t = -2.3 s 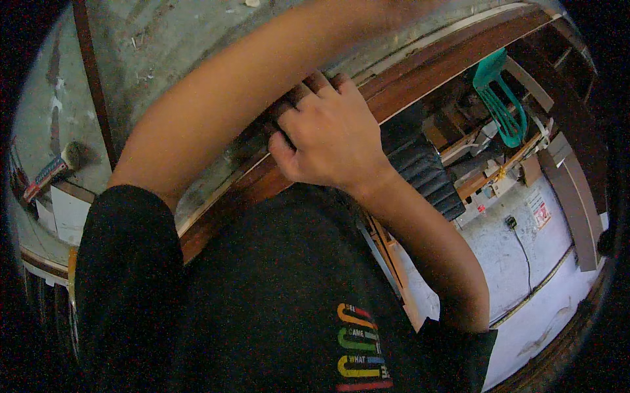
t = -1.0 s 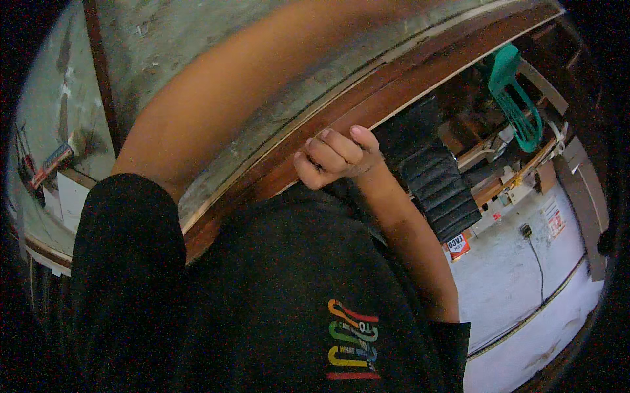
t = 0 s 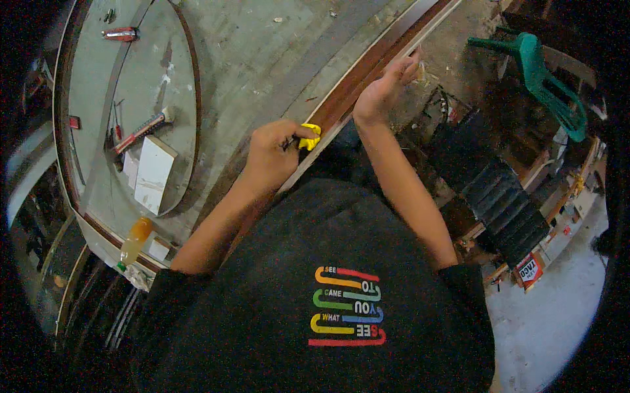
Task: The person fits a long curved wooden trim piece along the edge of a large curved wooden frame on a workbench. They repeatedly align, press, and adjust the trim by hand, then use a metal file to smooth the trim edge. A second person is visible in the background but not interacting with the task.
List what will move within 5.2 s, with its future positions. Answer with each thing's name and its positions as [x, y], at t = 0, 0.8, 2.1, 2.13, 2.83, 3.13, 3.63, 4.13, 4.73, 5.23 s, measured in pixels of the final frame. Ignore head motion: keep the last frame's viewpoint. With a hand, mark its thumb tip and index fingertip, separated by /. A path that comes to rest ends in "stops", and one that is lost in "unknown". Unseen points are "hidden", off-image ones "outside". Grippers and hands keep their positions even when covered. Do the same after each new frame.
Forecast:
crumpled yellow cloth: [310, 136] [385, 51] [293, 162] [296, 160] [367, 81] [400, 46] outside outside outside outside
left hand: [291, 140]/[306, 132] [370, 54]/[380, 45] [272, 165]/[285, 167] [276, 161]/[289, 164] [349, 88]/[362, 85] [380, 47]/[395, 46] outside outside outside outside
right hand: [409, 59]/[413, 42] [422, 73]/[409, 41] [419, 69]/[414, 42] [420, 70]/[414, 43] [424, 77]/[412, 51] [413, 76]/[411, 54] [471, 23]/[480, 22] outside outside outside

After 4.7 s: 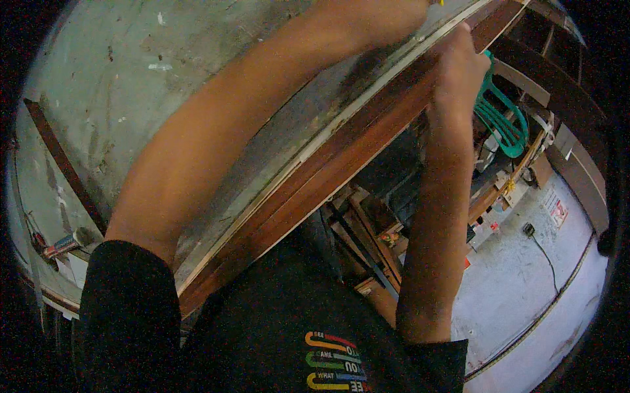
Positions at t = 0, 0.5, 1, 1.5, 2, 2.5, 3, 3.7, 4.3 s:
crumpled yellow cloth: [440, 3] outside [432, 20] [417, 84] [491, 25] [509, 14] [515, 14] hidden outside
left hand: outside [416, 10]/outside [409, 35]/[422, 19] [393, 81]/[420, 81] [468, 17]/[486, 22] [493, 8]/[501, 10] [502, 7]/[510, 11] unknown
right hand: [461, 26]/[466, 47] [429, 28]/[468, 51] [464, 45]/[466, 50] [466, 79]/[447, 63] [459, 84]/[437, 72] [441, 90]/[434, 87] [448, 97]/[435, 99] [434, 94]/[438, 99] [483, 61]/[489, 55]

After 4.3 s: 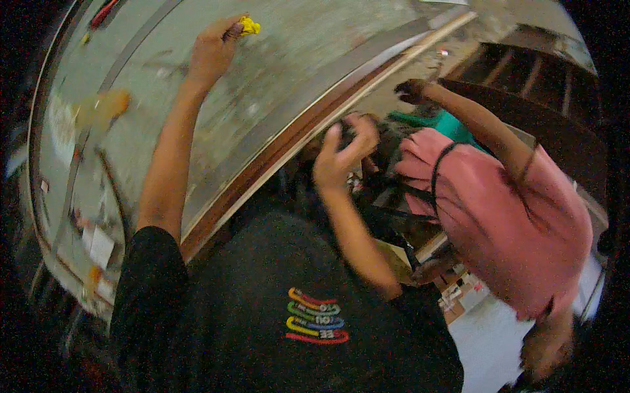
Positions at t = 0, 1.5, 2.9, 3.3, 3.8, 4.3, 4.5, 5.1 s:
crumpled yellow cloth: [248, 27] [193, 78] stops
long brown veneer trim strip: [285, 113] [285, 113] [285, 113] [285, 113] [285, 113] [285, 113] [285, 113] [196, 174]
left hand: [237, 30]/[247, 15] [241, 157]/[229, 160] [243, 165]/[239, 163] [245, 165]/[236, 160] [213, 182]/[202, 182] [127, 198]/[114, 200] [148, 203]/[131, 204] [174, 210]/[157, 204]
right hand: [334, 127]/[351, 118] [346, 61]/[359, 59] [351, 80]/[341, 74] [331, 87]/[328, 65] [212, 99]/[207, 85] [310, 93]/[303, 77] [301, 101]/[293, 81] [235, 137]/[231, 120]

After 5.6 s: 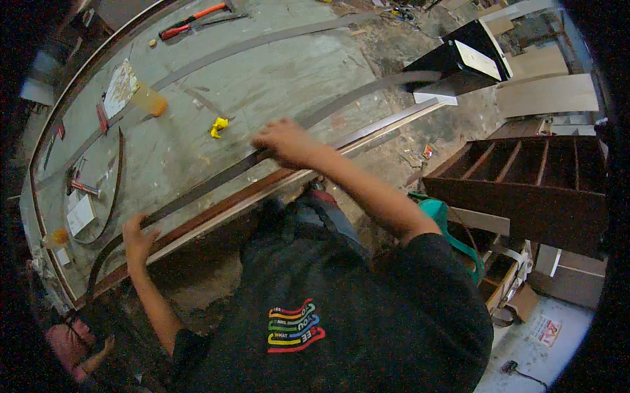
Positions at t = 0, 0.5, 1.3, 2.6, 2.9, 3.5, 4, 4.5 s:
long brown veneer trim strip: [254, 158] [348, 116] [370, 121] [392, 104] [399, 113] [410, 104] [416, 49] [445, 80]
left hand: [153, 230]/[145, 217] [274, 146]/[269, 128] [387, 129]/[376, 112] [353, 124]/[347, 105] [346, 137]/[335, 131] [354, 149]/[344, 141] [354, 105]/[335, 89] [466, 90]/[457, 72]
right hand: [264, 156]/[257, 146] [423, 95]/[427, 90] [396, 122]/[396, 118] [459, 98]/[457, 95] [465, 97]/[464, 95] [462, 93]/[460, 91] [472, 73]/[469, 70] [480, 85]/[471, 76]

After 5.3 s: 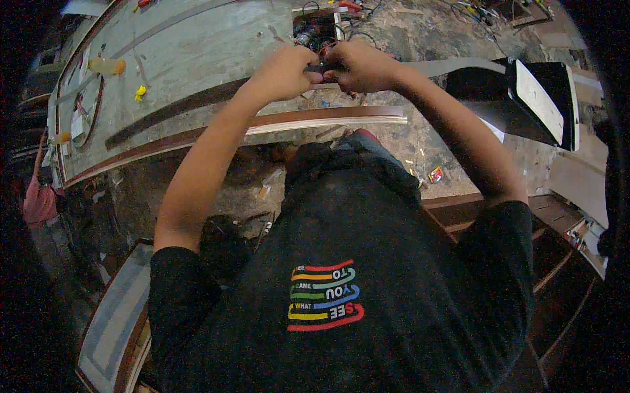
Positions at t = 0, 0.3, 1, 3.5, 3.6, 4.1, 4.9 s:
long brown veneer trim strip: [320, 71] [309, 81] [185, 122] [122, 173] [128, 184] [134, 201] [166, 91]
grey-backed veneer offcut: hidden hidden [412, 107] hidden [87, 73] [146, 63] [146, 63]
left hand: [315, 78]/[312, 67] [304, 87]/[302, 80] [296, 97]/[299, 94] [144, 131]/[151, 130] [149, 138]/[156, 136] [140, 149]/[149, 149] [355, 154]/[365, 133]
right hand: [331, 77]/[334, 72] [319, 87]/[321, 80] [307, 96]/[323, 86] unknown

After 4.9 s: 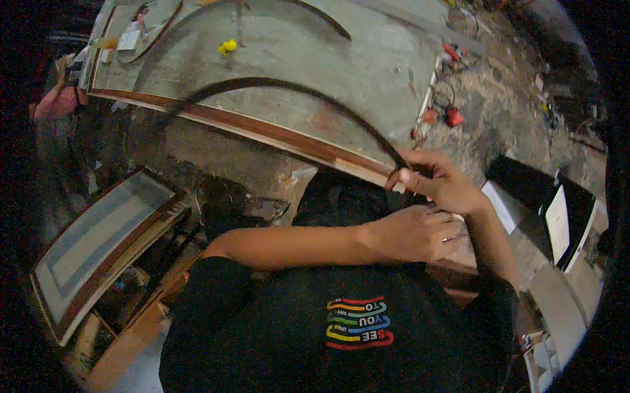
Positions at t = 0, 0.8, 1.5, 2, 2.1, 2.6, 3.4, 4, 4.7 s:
long brown veneer trim strip: [290, 85] [472, 221] [443, 214] [395, 247] [392, 243] [403, 266] [430, 211] [413, 192] [415, 200]
left hand: [440, 255]/[454, 244] [442, 220]/[443, 206] [377, 215]/[384, 176] [309, 195]/[316, 192] [308, 188]/[313, 185] [300, 159]/[295, 150] [372, 222]/[376, 203] [387, 179]/[392, 174] [393, 194]/[395, 186]
right hand: [397, 178]/[381, 148] [498, 245]/[501, 226] [515, 248]/[514, 237] [488, 275]/[489, 265] [484, 273]/[484, 264] [490, 247]/[482, 233] [487, 237]/[481, 221] [471, 240]/[471, 225] [486, 239]/[486, 225]

